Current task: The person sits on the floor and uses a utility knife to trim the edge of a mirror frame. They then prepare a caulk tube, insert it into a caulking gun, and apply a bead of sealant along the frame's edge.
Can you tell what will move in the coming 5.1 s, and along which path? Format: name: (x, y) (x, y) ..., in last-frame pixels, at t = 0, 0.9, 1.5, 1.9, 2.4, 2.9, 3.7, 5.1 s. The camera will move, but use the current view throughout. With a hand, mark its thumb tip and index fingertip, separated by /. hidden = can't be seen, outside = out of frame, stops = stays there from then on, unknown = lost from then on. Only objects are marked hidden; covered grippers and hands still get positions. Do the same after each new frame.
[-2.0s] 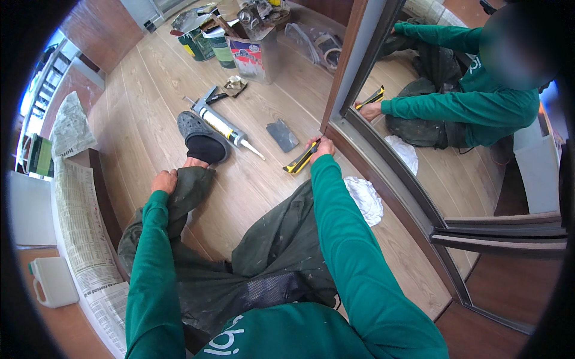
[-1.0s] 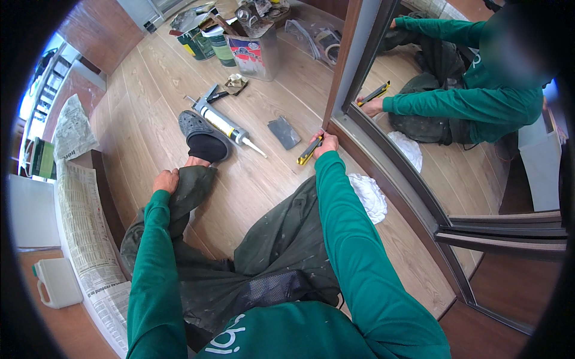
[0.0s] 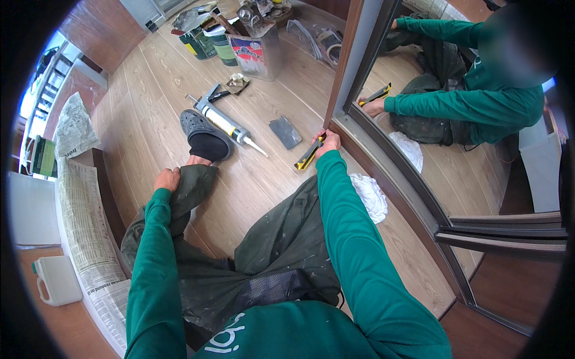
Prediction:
yellow and black utility knife: (310, 153) (309, 155) (309, 152) (309, 152) (309, 152) (309, 153) (310, 155) (344, 211)
right hand: (328, 130)/(323, 130) (327, 136)/(324, 135) (328, 133)/(322, 132) (328, 133)/(323, 132) (328, 133)/(324, 132) (329, 133)/(323, 132) (328, 129)/(322, 130) (351, 179)/(345, 176)

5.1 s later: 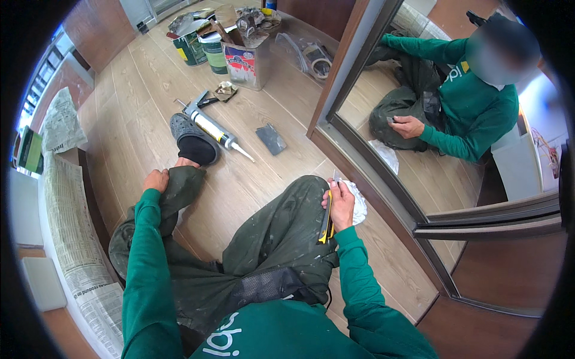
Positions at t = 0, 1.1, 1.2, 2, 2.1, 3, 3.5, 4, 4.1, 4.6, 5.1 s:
yellow and black utility knife: (328, 212) (303, 153) (303, 153) (328, 149) (321, 153) (307, 158) (307, 161) (337, 182) (338, 190) (325, 160) (321, 155)
left hand: (165, 168)/(158, 177) (153, 174)/(146, 179) (153, 174)/(146, 179) (156, 172)/(149, 180) (157, 173)/(150, 181) (162, 174)/(155, 183) stops
right hand: (333, 181)/(328, 179) (297, 146)/(314, 127) (297, 146)/(313, 127) (332, 136)/(327, 135) (332, 134)/(324, 134) (303, 155)/(316, 132) (304, 159)/(308, 150) (329, 174)/(331, 171) (330, 179)/(333, 174) (321, 161)/(324, 144) (319, 159)/(320, 143)

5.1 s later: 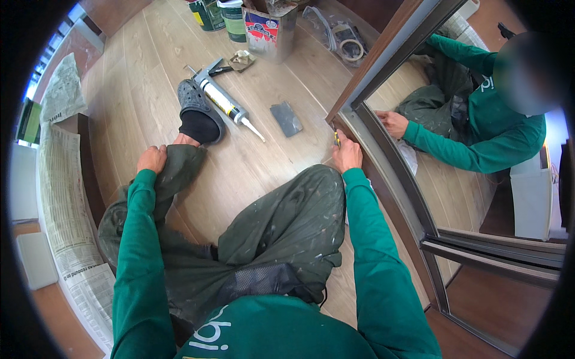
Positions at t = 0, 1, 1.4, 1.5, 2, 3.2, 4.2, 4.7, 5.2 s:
yellow and black utility knife: (338, 143) (339, 140) (331, 142) (335, 140) (334, 140) (306, 139) stops
right hand: (335, 147)/(339, 130) (334, 143)/(338, 130) (333, 147)/(333, 140) (336, 145)/(336, 137) (338, 146)/(337, 137) (320, 132)/(313, 130) (318, 128)/(312, 126) stops

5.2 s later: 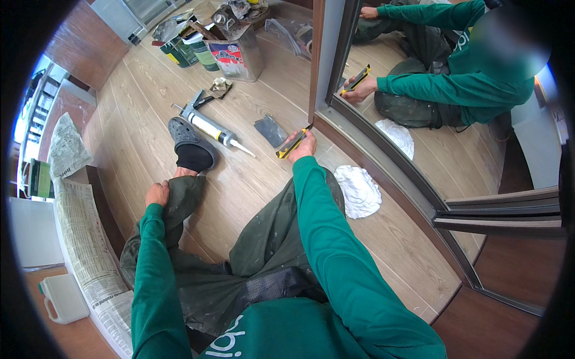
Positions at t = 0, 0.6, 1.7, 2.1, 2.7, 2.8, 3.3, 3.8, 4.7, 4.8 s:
yellow and black utility knife: (294, 144) (294, 143) (294, 144) (293, 146) (288, 157) (292, 154) (300, 144) (296, 146) (286, 155) (287, 156)

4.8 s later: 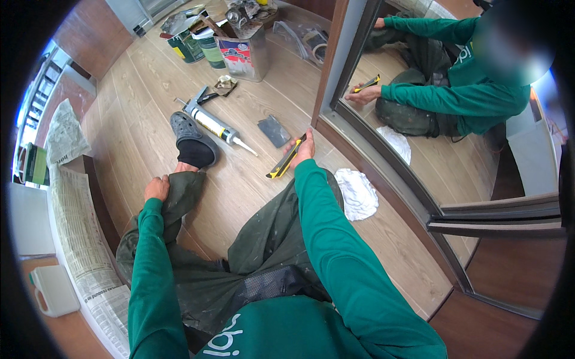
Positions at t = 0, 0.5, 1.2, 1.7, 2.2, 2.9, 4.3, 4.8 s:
yellow and black utility knife: (287, 157) (288, 158) (270, 195) (344, 160) (351, 166) (351, 158) (342, 151) (341, 149)
right hand: (313, 127)/(297, 139) (314, 127)/(295, 140) (264, 185)/(262, 176) (340, 145)/(334, 149) (342, 153)/(349, 165) (344, 154)/(348, 147) (340, 156)/(342, 140) (339, 154)/(341, 139)

